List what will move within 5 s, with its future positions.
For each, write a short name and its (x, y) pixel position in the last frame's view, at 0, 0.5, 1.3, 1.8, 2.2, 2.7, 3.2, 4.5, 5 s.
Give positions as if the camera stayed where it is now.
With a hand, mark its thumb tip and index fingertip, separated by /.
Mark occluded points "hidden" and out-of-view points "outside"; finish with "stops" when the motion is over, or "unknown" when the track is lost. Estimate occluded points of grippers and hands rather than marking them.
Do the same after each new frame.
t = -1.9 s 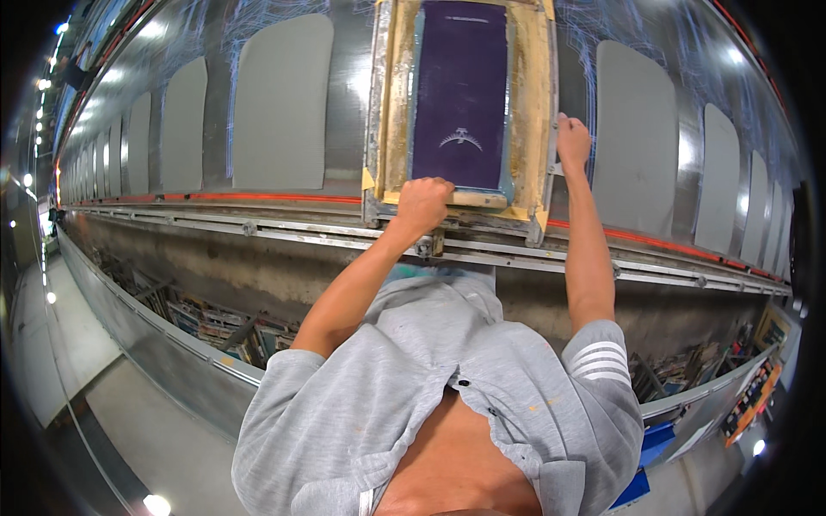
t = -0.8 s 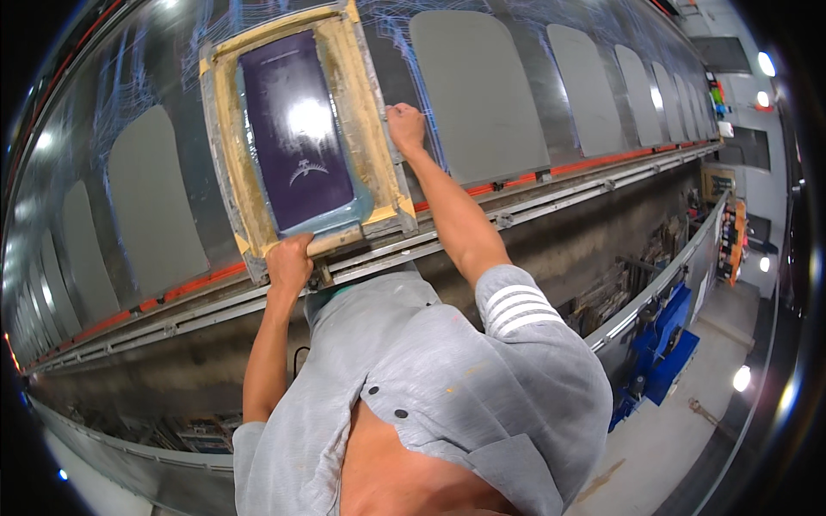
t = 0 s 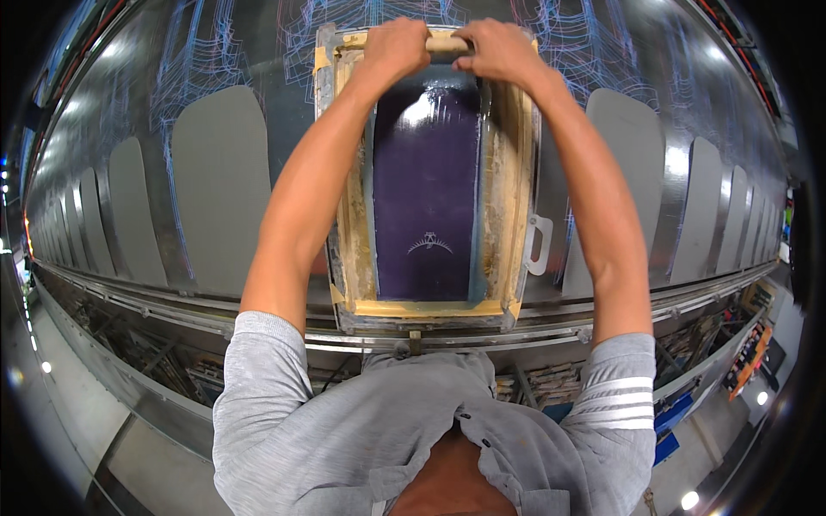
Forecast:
wooden screen printing frame with purple mesh: (427, 181) (427, 181) (427, 181) (427, 181) (427, 181) (427, 181) (427, 181) (262, 176) (260, 182)
squeegee with wooden handle: (444, 45) (438, 191) (443, 51) (435, 217) (435, 248) (439, 39) (433, 278) (275, 282) (276, 291)
left hand: (418, 52)/(419, 45) (409, 190)/(422, 183) (412, 63)/(417, 53) (411, 215)/(420, 210) (408, 248)/(422, 238) (411, 52)/(414, 43) (411, 275)/(419, 268) (253, 286)/(264, 272) (262, 287)/(267, 280)
right hand: (461, 60)/(464, 42) (466, 189)/(463, 186) (469, 63)/(466, 57) (465, 215)/(459, 211) (463, 249)/(458, 246) (469, 52)/(461, 46) (458, 274)/(455, 268) (369, 184)/(377, 195) (373, 178)/(381, 181)

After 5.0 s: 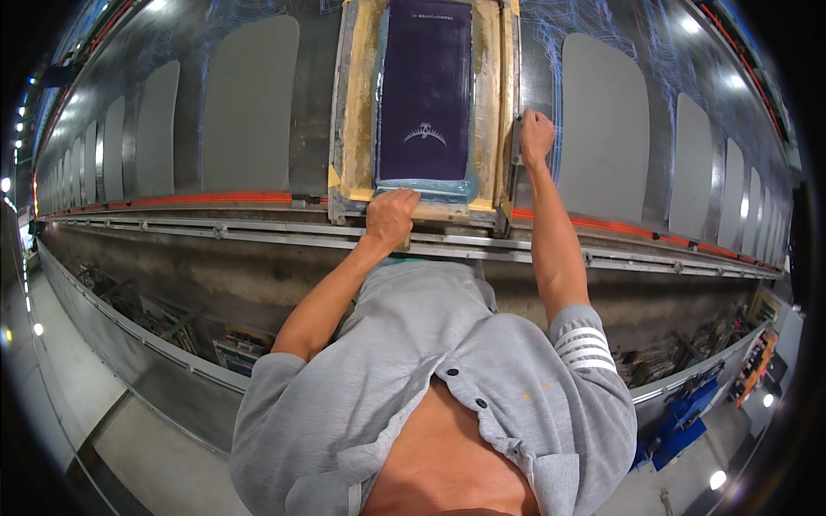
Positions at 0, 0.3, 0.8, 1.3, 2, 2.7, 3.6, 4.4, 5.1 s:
wooden screen printing frame with purple mesh: (425, 93) (427, 88) (427, 88) (427, 88) (427, 88) (427, 88) (427, 88) (425, 95) (278, 94)
squeegee with wooden handle: (425, 209) (429, 103) outside (425, 148) outside (422, 192) (434, 39) (425, 196) (270, 181)
left hand: (407, 204)/(414, 196) (410, 104)/(417, 99) outside (407, 145)/(415, 143) outside (403, 188)/(416, 182) (413, 39)/(426, 38) (402, 197)/(415, 186) (249, 186)/(262, 172)
right hand: (530, 113)/(527, 120) (529, 100)/(539, 97) outside (451, 150)/(447, 144) (459, 5)/(458, 6) (446, 190)/(443, 187) (457, 45)/(452, 43) (526, 113)/(531, 116) (377, 92)/(378, 106)

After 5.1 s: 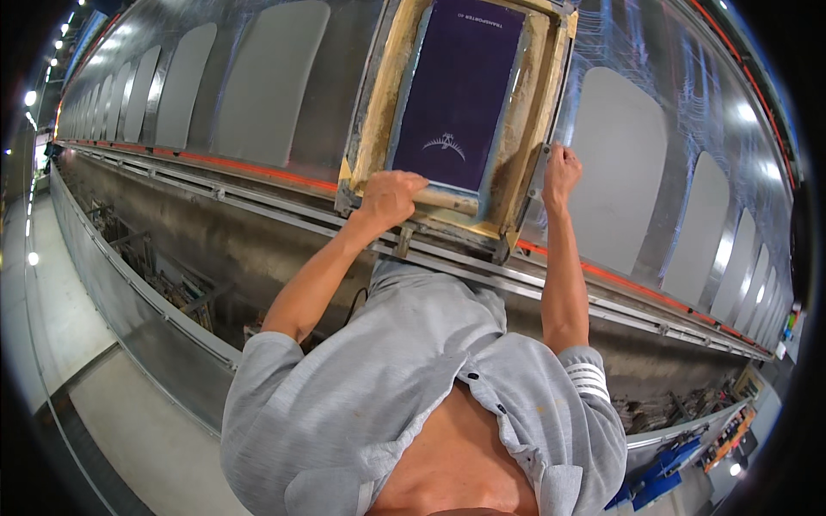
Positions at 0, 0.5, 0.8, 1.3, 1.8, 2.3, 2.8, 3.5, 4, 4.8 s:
wooden screen printing frame with purple mesh: (458, 99) (445, 104) (444, 107) (433, 97) stops
squeegee with wooden handle: (435, 197) (414, 216) (421, 170) (473, 8) (435, 113) (434, 121) (468, 22) (419, 156) (471, 13) (413, 202)
left hand: (407, 195)/(425, 183) (391, 209)/(406, 198) (400, 168)/(416, 155) (448, 6)/(456, 6) (414, 110)/(423, 109) (413, 120)/(421, 119) (447, 13)/(447, 12) (399, 152)/(413, 151) (451, 2)/(450, 1) (389, 198)/(403, 191)
right hand: (560, 142)/(553, 155) (543, 139)/(542, 146) (543, 137)/(548, 138) (483, 18)/(486, 9) (458, 118)/(456, 114) (458, 130)/(454, 127) (487, 29)/(486, 28) (446, 162)/(441, 159) (486, 16)/(488, 15) (478, 160)/(491, 148)

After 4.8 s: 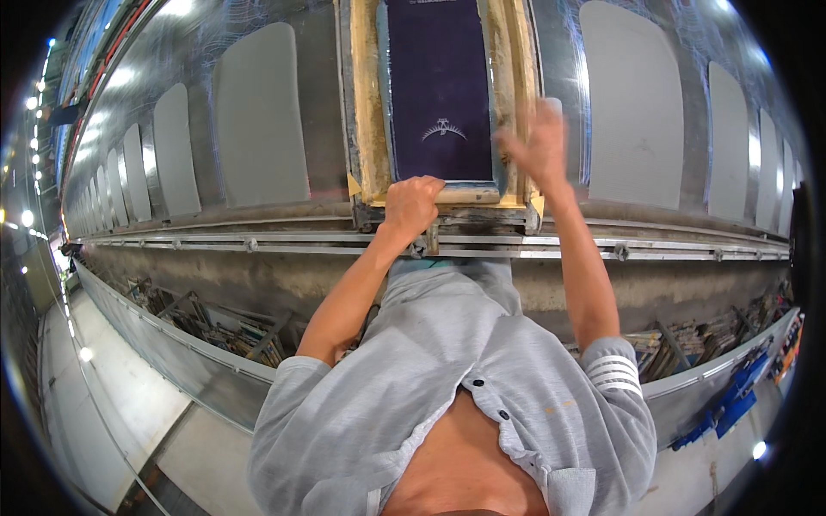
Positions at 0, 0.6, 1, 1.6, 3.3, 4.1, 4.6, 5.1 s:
wooden screen printing frame with purple mesh: (439, 84) (393, 69) (294, 100) (300, 94) (285, 104) stops
squeegee with wooden handle: (454, 195) (401, 194) (303, 207) (295, 189) (291, 94) (296, 154) (291, 70) (294, 39)
left hand: (428, 197)/(441, 186) (368, 202)/(372, 193) (282, 212)/(292, 196) (276, 195)/(285, 178) (271, 102)/(282, 95) (283, 158)/(286, 153) (273, 78)/(280, 72) (276, 49)/(286, 40)
right hand: (509, 135)/(518, 118) (506, 77)/(502, 81) (394, 94)/(402, 105) (386, 94)/(394, 96) (309, 95)/(308, 92) (313, 153)/(310, 152) (310, 70)/(308, 67) (307, 33)/(305, 33)

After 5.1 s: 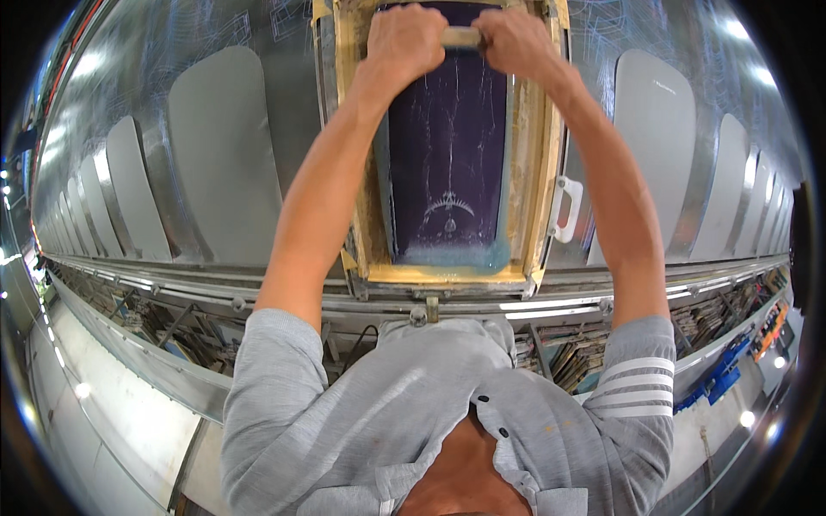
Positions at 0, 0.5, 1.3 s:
wooden screen printing frame with purple mesh: (447, 135) (447, 135) (316, 131)
squeegee with wooden handle: (461, 37) (452, 266) (339, 259)
left hand: (426, 42)/(438, 31) (430, 266)/(438, 257) (313, 266)/(325, 245)
right hand: (491, 40)/(482, 37) (464, 270)/(464, 251) (460, 142)/(461, 163)

